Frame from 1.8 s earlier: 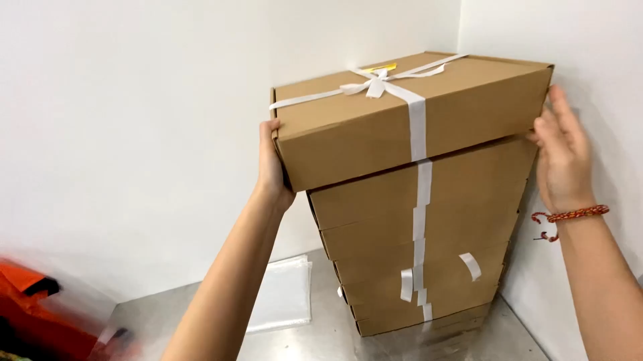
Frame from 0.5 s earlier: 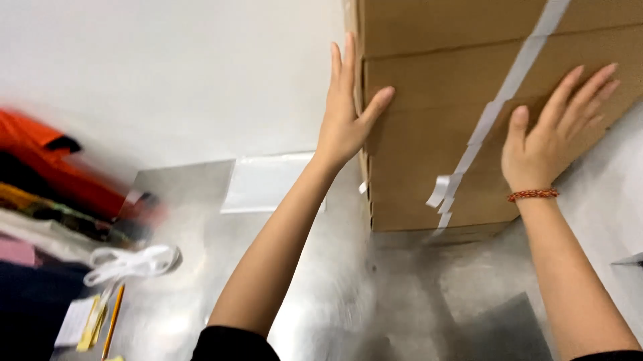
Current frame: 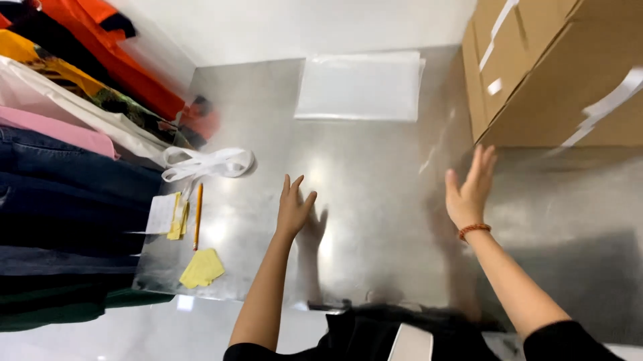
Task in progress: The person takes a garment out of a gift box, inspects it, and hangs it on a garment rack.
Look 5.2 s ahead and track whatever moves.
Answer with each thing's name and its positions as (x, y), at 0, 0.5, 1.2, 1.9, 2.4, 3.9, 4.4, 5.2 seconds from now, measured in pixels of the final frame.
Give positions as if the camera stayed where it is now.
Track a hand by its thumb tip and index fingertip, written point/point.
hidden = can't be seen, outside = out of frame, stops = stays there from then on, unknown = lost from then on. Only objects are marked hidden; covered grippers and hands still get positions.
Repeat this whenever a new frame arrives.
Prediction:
brown cardboard gift box: hidden hidden outside outside outside (400, 162) (401, 190) (371, 209)
white satin ribbon: hidden hidden hidden hidden hidden (382, 148) (393, 181) (374, 207)
folded yellow paper note: hidden hidden hidden hidden hidden (397, 97) (403, 138) (388, 157)
left hand: (318, 193)/(303, 175) (299, 221)/(294, 201) (357, 175)/(348, 149) outside unknown
right hand: (448, 171)/(481, 145) (371, 202)/(382, 184) (433, 177)/(434, 167) unknown

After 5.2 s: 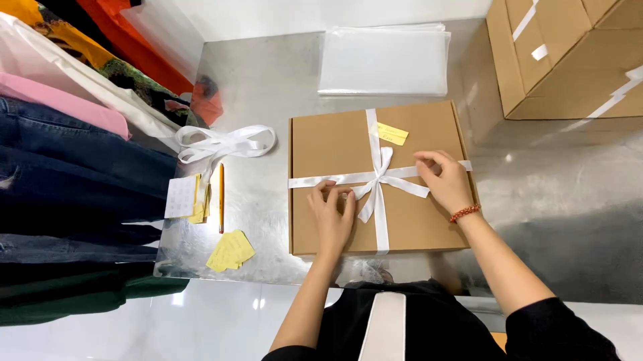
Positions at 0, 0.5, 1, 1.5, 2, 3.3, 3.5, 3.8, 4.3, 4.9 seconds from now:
white satin ribbon: (379, 178) (379, 178) (379, 178) (379, 178) (379, 178) (362, 170) (370, 184) (371, 173) (370, 172) (362, 156)
folded yellow paper note: (392, 133) (389, 138) (411, 124) (278, 215) (199, 255) (185, 231) stops
left hand: (353, 196)/(349, 194) (345, 199)/(342, 195) (338, 202)/(333, 196) (273, 219)/(270, 209) (196, 261)/(196, 260) (357, 200)/(341, 189) (349, 198)/(343, 193) (322, 192)/(316, 188) (246, 179)/(238, 176) (314, 187)/(307, 175)
right hand: (418, 164)/(417, 157) (394, 143)/(405, 138) (425, 129)/(433, 126) (292, 204)/(292, 196) (270, 214)/(267, 206) (375, 185)/(385, 178) (383, 195)/(391, 195) (441, 181)/(451, 184) (520, 180)/(529, 187) (352, 182)/(356, 179)

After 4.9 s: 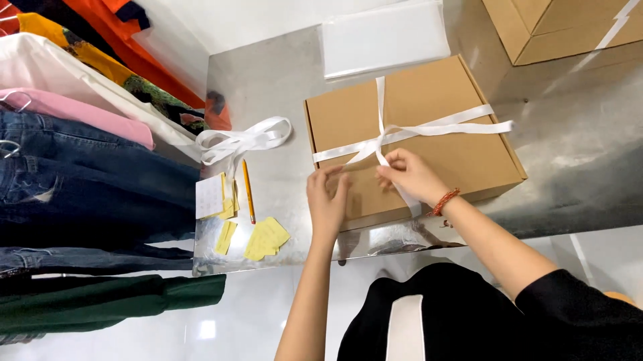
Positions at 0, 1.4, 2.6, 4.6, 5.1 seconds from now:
brown cardboard gift box: (407, 140) (407, 140) (404, 165) hidden (410, 131)
white satin ribbon: (384, 142) (406, 161) (403, 147) (327, 167) (380, 232)
left hand: (346, 178)/(336, 168) (356, 155)/(356, 150) (481, 151)/(468, 120) (378, 163)/(369, 154) (418, 265)/(403, 259)
right hand: (381, 168)/(384, 165) (439, 92)/(433, 84) (502, 144)/(489, 162) unknown

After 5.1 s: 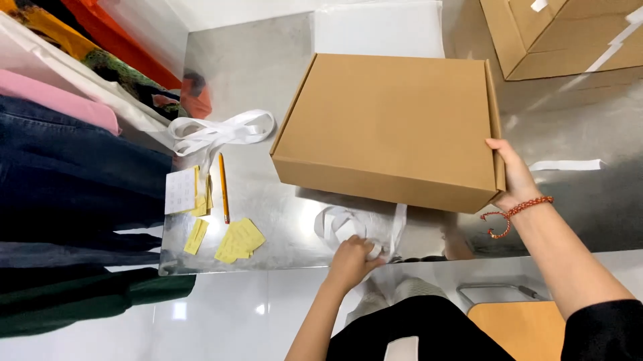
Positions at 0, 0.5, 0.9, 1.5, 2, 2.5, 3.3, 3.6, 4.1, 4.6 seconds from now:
brown cardboard gift box: (392, 130) (410, 168) (400, 217) hidden hidden hidden hidden hidden hidden hidden
white satin ribbon: (352, 229) outside outside outside outside outside outside outside outside outside
left hand: (384, 264)/(371, 258) outside outside outside outside outside outside outside outside outside
right hand: (493, 139)/(473, 142) (461, 134)/(444, 135) (425, 153)/(417, 141) (306, 317)/(297, 311) outside outside outside outside outside outside/(207, 358)

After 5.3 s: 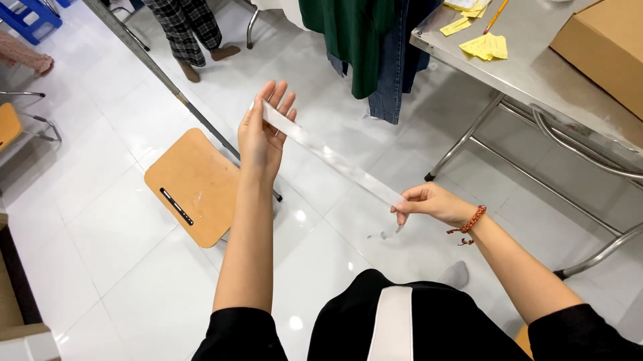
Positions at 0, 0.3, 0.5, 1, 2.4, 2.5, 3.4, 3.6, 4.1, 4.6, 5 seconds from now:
white satin ribbon: (332, 158) (343, 160) (368, 155) (402, 127) (398, 154) (393, 149) (392, 147) (384, 142) (396, 158) (451, 96) (448, 45)
left hand: (258, 97)/(275, 82) (253, 124)/(271, 108) (277, 138)/(303, 124) (424, 146)/(439, 152) (402, 114)/(421, 117) (398, 108)/(414, 108) (401, 103)/(418, 106) (389, 98)/(406, 101) (413, 125)/(424, 139) (460, 79)/(462, 98) (450, 61)/(453, 73)
right hand: (398, 205)/(399, 217) (428, 182)/(422, 193) (434, 153)/(418, 159) (403, 112)/(384, 100) (420, 162)/(406, 172) (428, 152)/(415, 164) (385, 166)/(385, 167) (387, 186)/(390, 182) (427, 142)/(413, 104) (462, 75)/(444, 65) (472, 4)/outside

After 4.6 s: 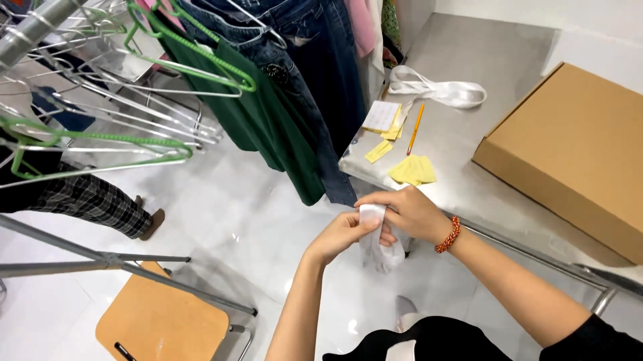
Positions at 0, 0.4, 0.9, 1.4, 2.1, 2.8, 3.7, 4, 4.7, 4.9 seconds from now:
white satin ribbon: (377, 231) (361, 180) (392, 136) (396, 155) (398, 136) (396, 135) (403, 139) stops
pile of yellow paper notes: (413, 170) (413, 170) (413, 170) (413, 170) (413, 170) (417, 167) (419, 162) (424, 164) (463, 157) (463, 157)
left hand: (377, 222)/(387, 234) (369, 184)/(378, 187) (377, 155)/(378, 157) (379, 172)/(378, 168) (396, 171)/(392, 157) (406, 192)/(401, 175) (394, 193)/(396, 174) (406, 192)/(406, 176) (464, 171)/(469, 160) (507, 161)/(503, 149)
right hand: (379, 213)/(359, 207) (369, 139)/(354, 135) (412, 85)/(404, 83) (417, 111)/(413, 106) (423, 149)/(425, 149) (431, 179)/(434, 184) (435, 183)/(442, 183) (437, 183)/(440, 187) (479, 186)/(479, 191) (547, 200)/(536, 202)

